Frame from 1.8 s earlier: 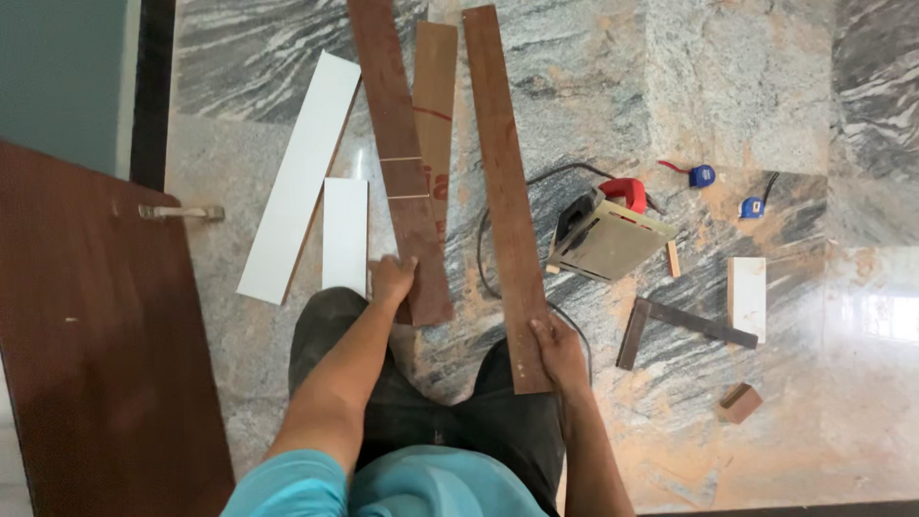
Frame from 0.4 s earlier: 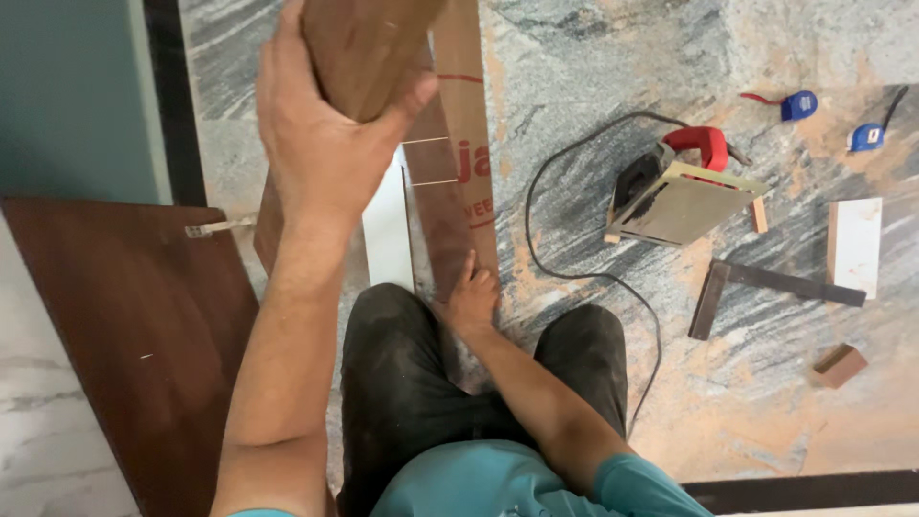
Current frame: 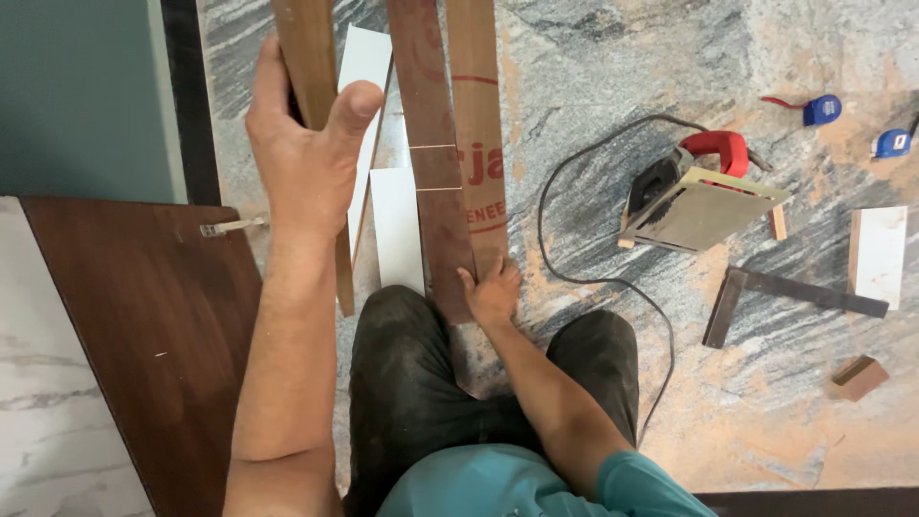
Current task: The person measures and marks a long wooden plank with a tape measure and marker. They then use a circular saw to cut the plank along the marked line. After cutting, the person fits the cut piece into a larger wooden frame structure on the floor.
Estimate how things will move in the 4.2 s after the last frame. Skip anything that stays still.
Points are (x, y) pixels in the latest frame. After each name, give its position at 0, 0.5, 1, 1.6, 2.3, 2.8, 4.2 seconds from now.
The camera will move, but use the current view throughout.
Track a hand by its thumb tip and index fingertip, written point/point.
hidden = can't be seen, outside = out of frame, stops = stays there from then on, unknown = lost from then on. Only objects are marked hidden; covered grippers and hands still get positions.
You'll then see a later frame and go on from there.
long brown wooden plank: (316, 93) (276, 124) (318, 130) (472, 132) (484, 120) (478, 124) (473, 137)
dark brown plank with cross grooves: (431, 136) (434, 124) (521, 109) (577, 108) stops
short white laminated board: (398, 241) (398, 241) (398, 241) (398, 241) (398, 241) (398, 241) (410, 217)
left hand: (377, 106)/(322, 36) (318, 140)/(310, 117) (276, 102)/(313, 53) (502, 102)/(448, 125) (508, 122)/(460, 120) (507, 137)/(441, 134) (438, 248)/(391, 213)
right hand: (460, 270)/(508, 248) (421, 274)/(479, 228) (493, 254)/(546, 207) (549, 249)/(554, 229) (491, 239)/(516, 211) (497, 252)/(530, 224) (462, 273)/(511, 225)

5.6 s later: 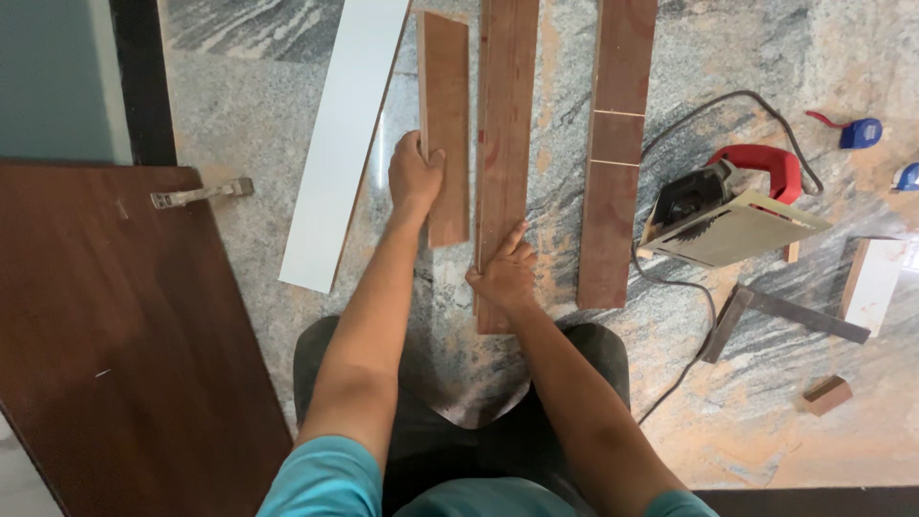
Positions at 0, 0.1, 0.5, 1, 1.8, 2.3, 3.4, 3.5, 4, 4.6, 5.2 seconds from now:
long white laminated board: (345, 126) (345, 126) (345, 126) (345, 126) (345, 126) (366, 128) (457, 112) stops
left hand: (440, 150)/(419, 130) (446, 155)/(427, 138) (476, 149)/(456, 145) (466, 151)/(429, 139) (462, 149)/(423, 126) (400, 168)/(331, 139) (487, 138)/(423, 134) (489, 136)/(424, 133) (386, 265)/(358, 253) (478, 443)/(457, 404) (615, 243)/(584, 217)
right hand: (470, 270)/(530, 224) (470, 270)/(531, 225) (472, 273)/(531, 225) (470, 270)/(530, 223) (471, 273)/(529, 226) (471, 273)/(530, 226) (464, 276)/(526, 227) (463, 280)/(526, 227) (552, 317)/(576, 280) (608, 462)/(627, 432) (770, 303)/(782, 301)

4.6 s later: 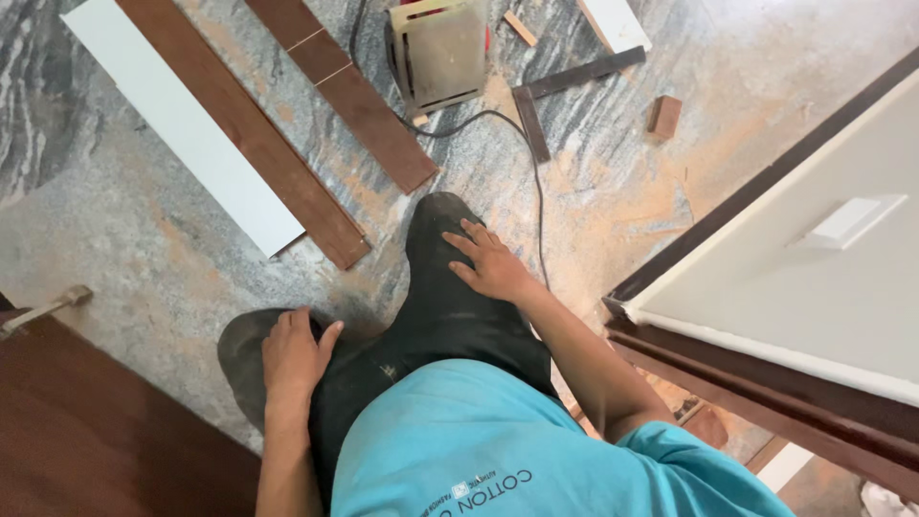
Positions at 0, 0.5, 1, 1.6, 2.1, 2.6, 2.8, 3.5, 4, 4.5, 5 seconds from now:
blue and white tape measure with black strap: outside outside (538, 4) (507, 112) (396, 244) (384, 205) (364, 210) (352, 213) (347, 212) (343, 213) (340, 217)
left hand: (338, 324)/(306, 310) (365, 122)/(335, 124) (350, 111)/(324, 117) (343, 114)/(312, 123) (381, 247)/(388, 249) (326, 247)/(324, 254) (319, 247)/(318, 256) (329, 243)/(329, 245) (315, 246)/(312, 250) (330, 237)/(305, 236) (347, 250)/(316, 227)
right hand: (453, 266)/(447, 234) (528, 81)/(538, 73) outside (501, 97)/(519, 92) (392, 259)/(392, 238) (373, 217)/(372, 212) (357, 220)/(360, 216) (338, 226)/(339, 216) (343, 222)/(341, 220) (344, 223)/(342, 221) (339, 223)/(333, 210)

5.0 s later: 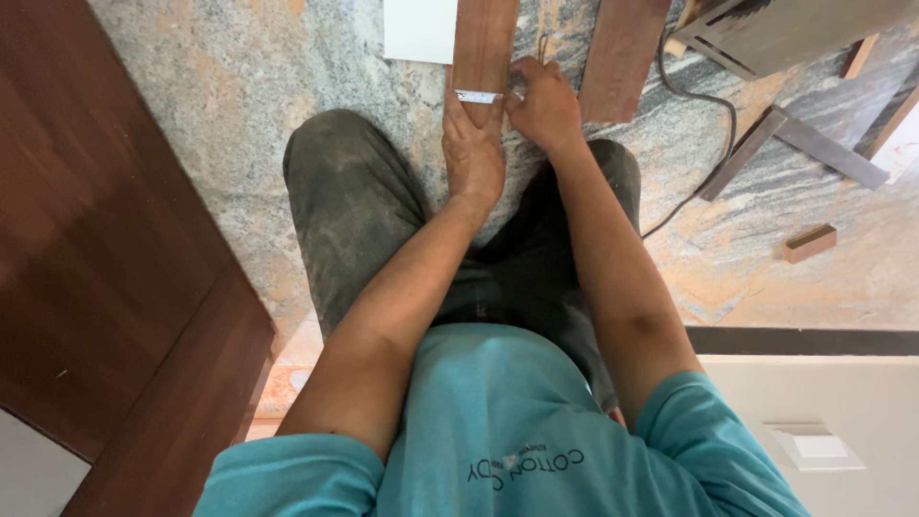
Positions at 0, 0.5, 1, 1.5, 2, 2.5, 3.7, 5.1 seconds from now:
blue and white tape measure with black strap: (520, 95) (525, 106) (527, 101) (529, 106) (529, 106) (528, 109) (519, 111) (519, 116)
white marker with blue cap: hidden hidden hidden (613, 103) (596, 92) (633, 60) (536, 79) (539, 80)
left hand: (490, 133)/(486, 81) (484, 137)/(506, 97) (487, 143)/(500, 94) (492, 144)/(502, 95) (487, 145)/(502, 97) (483, 147)/(501, 97) (484, 144)/(503, 102) (485, 148)/(503, 105)
right hand: (508, 95)/(514, 71) (618, 22)/(633, 8) (709, 36)/(727, 26) (582, 80)/(579, 74) (558, 82)/(561, 64) (582, 52)/(587, 45) (501, 92)/(498, 81) (502, 90)/(502, 80)

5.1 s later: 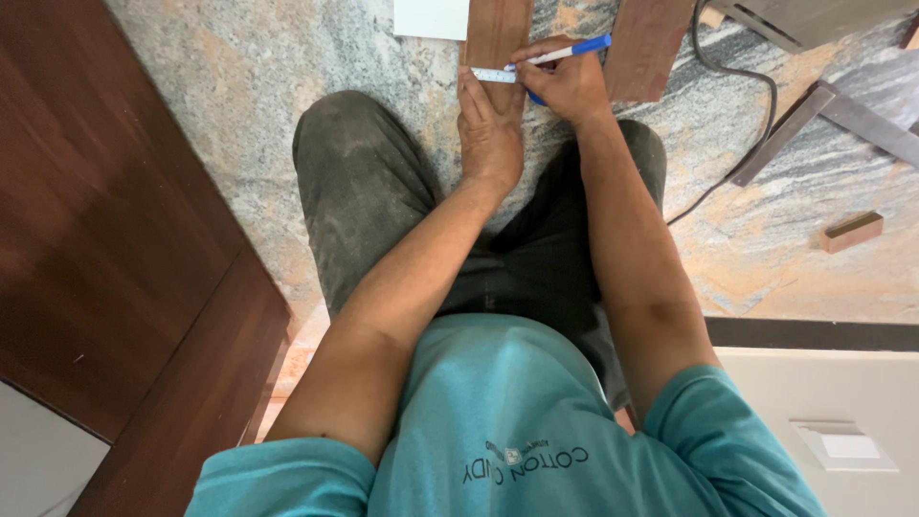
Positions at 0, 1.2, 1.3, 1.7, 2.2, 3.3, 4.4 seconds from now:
blue and white tape measure with black strap: (537, 95) (536, 96) (536, 96) (537, 94) (536, 96) (538, 125) outside
white marker with blue cap: (559, 55) (558, 57) (559, 57) (561, 53) (560, 56) (570, 126) outside
left hand: (501, 129)/(519, 82) (497, 130)/(518, 81) (497, 128)/(517, 81) (505, 128)/(518, 76) (502, 127)/(519, 79) (506, 127)/(500, 104) outside
right hand: (519, 67)/(519, 55) (520, 68)/(518, 56) (520, 67)/(519, 55) (521, 65)/(519, 54) (522, 66)/(520, 55) (542, 139)/(541, 116) outside

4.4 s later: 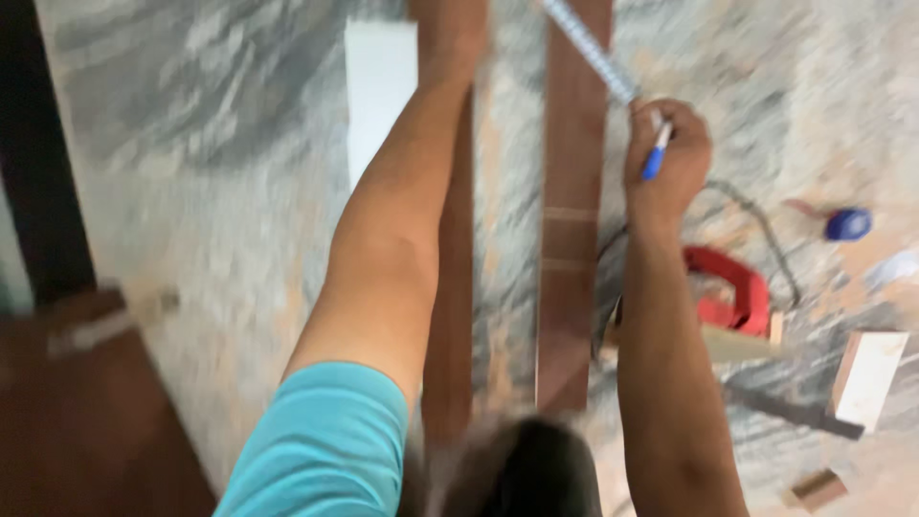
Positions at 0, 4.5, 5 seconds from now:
blue and white tape measure with black strap: (649, 115) outside (640, 65)
white marker with blue cap: (658, 148) outside (634, 85)
right hand: (638, 109)/(646, 114) outside (628, 62)/(647, 54)

